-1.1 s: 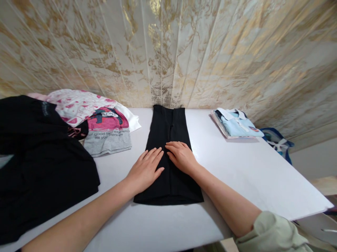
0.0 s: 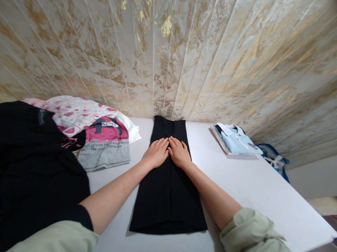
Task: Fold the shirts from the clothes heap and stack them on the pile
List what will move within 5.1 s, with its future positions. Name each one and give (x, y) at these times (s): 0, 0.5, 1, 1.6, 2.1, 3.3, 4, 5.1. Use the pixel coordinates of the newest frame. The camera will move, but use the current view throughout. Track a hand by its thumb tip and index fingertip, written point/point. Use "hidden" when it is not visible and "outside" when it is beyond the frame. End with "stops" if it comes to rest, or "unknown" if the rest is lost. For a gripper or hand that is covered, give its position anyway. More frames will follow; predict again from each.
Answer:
left hand: (168, 150)/(169, 140) (167, 159)/(167, 147) (157, 199)/(163, 179) (173, 180)/(171, 162) (173, 194)/(170, 170) (156, 217)/(155, 217) (160, 228)/(169, 219) (158, 228)/(165, 228)
right hand: (170, 147)/(168, 138) (167, 151)/(169, 139) (166, 206)/(163, 179) (174, 165)/(170, 153) (169, 168)/(165, 159) (188, 156)/(181, 158) (191, 202)/(183, 202) (185, 230)/(172, 229)

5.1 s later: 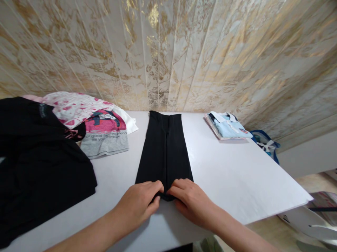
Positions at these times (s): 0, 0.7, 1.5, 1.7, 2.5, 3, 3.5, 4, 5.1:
black T-shirt with colorful elephant print: (165, 153) (165, 154) (165, 154) (165, 153) (165, 157) (165, 141) (165, 140) (164, 141) (165, 143)
left hand: (156, 198)/(162, 198) (152, 163)/(152, 160) (156, 163)/(154, 165) (158, 164)/(156, 164) (151, 143)/(153, 139) (152, 135)/(155, 129) (166, 155)/(163, 153) (165, 157)/(163, 155) (163, 164)/(161, 163)
right hand: (179, 199)/(168, 199) (180, 164)/(177, 160) (181, 164)/(179, 165) (179, 165)/(177, 165) (181, 146)/(177, 141) (179, 136)/(176, 129) (174, 154)/(171, 153) (179, 155)/(179, 155) (186, 164)/(184, 160)

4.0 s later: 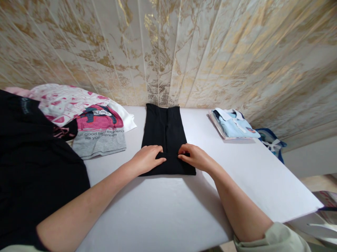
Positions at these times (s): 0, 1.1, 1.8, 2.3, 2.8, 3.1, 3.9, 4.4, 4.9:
black T-shirt with colorful elephant print: (165, 140) (165, 143) (164, 138) (164, 138) (164, 140) (165, 140) (169, 159) (165, 149) (165, 144)
left hand: (165, 159)/(163, 155) (162, 167)/(160, 165) (179, 170)/(181, 155) (175, 187)/(179, 165) (151, 175)/(160, 161) (141, 171)/(156, 161) (151, 136)/(152, 142) (152, 129)/(150, 131) (149, 125)/(149, 126)
right hand: (180, 156)/(180, 156) (187, 167)/(186, 162) (190, 143)/(184, 140) (173, 152)/(173, 141) (178, 168)/(167, 159) (181, 168)/(168, 160) (188, 140)/(190, 138) (183, 132)/(185, 135) (182, 129)/(183, 131)

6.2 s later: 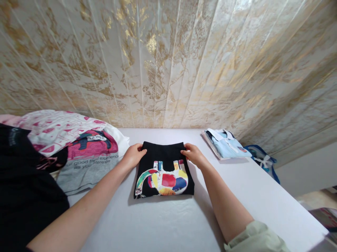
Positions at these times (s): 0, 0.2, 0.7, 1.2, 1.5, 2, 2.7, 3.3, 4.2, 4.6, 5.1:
black T-shirt with colorful elephant print: (164, 169) (167, 143) (163, 162) (163, 162) (163, 162) (163, 163) (162, 163) stops
left hand: (147, 149)/(147, 147) (144, 137)/(143, 131) (132, 174)/(142, 172) (144, 162)/(145, 162) (139, 162)/(134, 170) (142, 166)/(139, 169) (139, 167)/(139, 168) (139, 166)/(139, 166) (143, 166)/(144, 169) (142, 165)/(139, 165) (144, 166)/(144, 164)
right hand: (182, 151)/(184, 150) (193, 138)/(194, 135) (195, 166)/(188, 167) (191, 163)/(184, 160) (189, 164)/(190, 169) (185, 167)/(189, 169) (174, 168)/(169, 168) (147, 175)/(142, 176) (158, 162)/(157, 163) (157, 163)/(155, 164) (155, 164)/(152, 167)

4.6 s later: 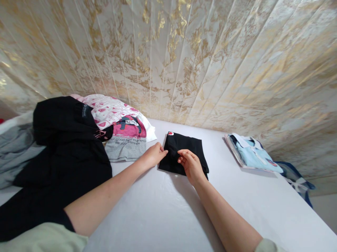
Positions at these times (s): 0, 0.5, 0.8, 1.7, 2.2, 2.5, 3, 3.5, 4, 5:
left hand: (166, 152)/(164, 152) (167, 154)/(167, 152) (166, 155)/(167, 150) (162, 149)/(163, 145) (164, 152)/(163, 152) (169, 164)/(170, 157) (170, 154)/(170, 154) (158, 151)/(161, 154) (163, 153)/(162, 155) (165, 158)/(165, 153)
right hand: (183, 152)/(180, 153) (180, 153)/(177, 155) (176, 157)/(172, 153) (176, 160)/(169, 156) (181, 160)/(179, 165) (187, 158)/(183, 154) (186, 155)/(182, 156) (177, 163)/(173, 164) (174, 164)/(170, 161) (173, 165)/(166, 162)

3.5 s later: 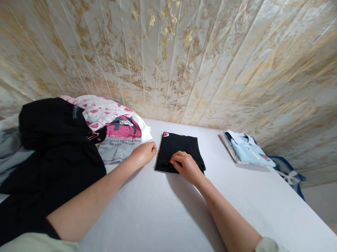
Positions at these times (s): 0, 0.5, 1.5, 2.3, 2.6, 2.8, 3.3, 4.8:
left hand: (154, 151)/(156, 154) (158, 152)/(158, 155) (161, 157)/(161, 153) (164, 157)/(166, 159) (167, 157)/(169, 158) (187, 163)/(189, 161) (199, 161)/(199, 162) (198, 162)/(203, 161)
right hand: (173, 162)/(169, 163) (169, 163)/(165, 161) (168, 164)/(161, 162) (169, 170)/(161, 169) (204, 161)/(198, 158) (208, 166)/(202, 164) (207, 165)/(203, 161) (202, 164)/(200, 169)

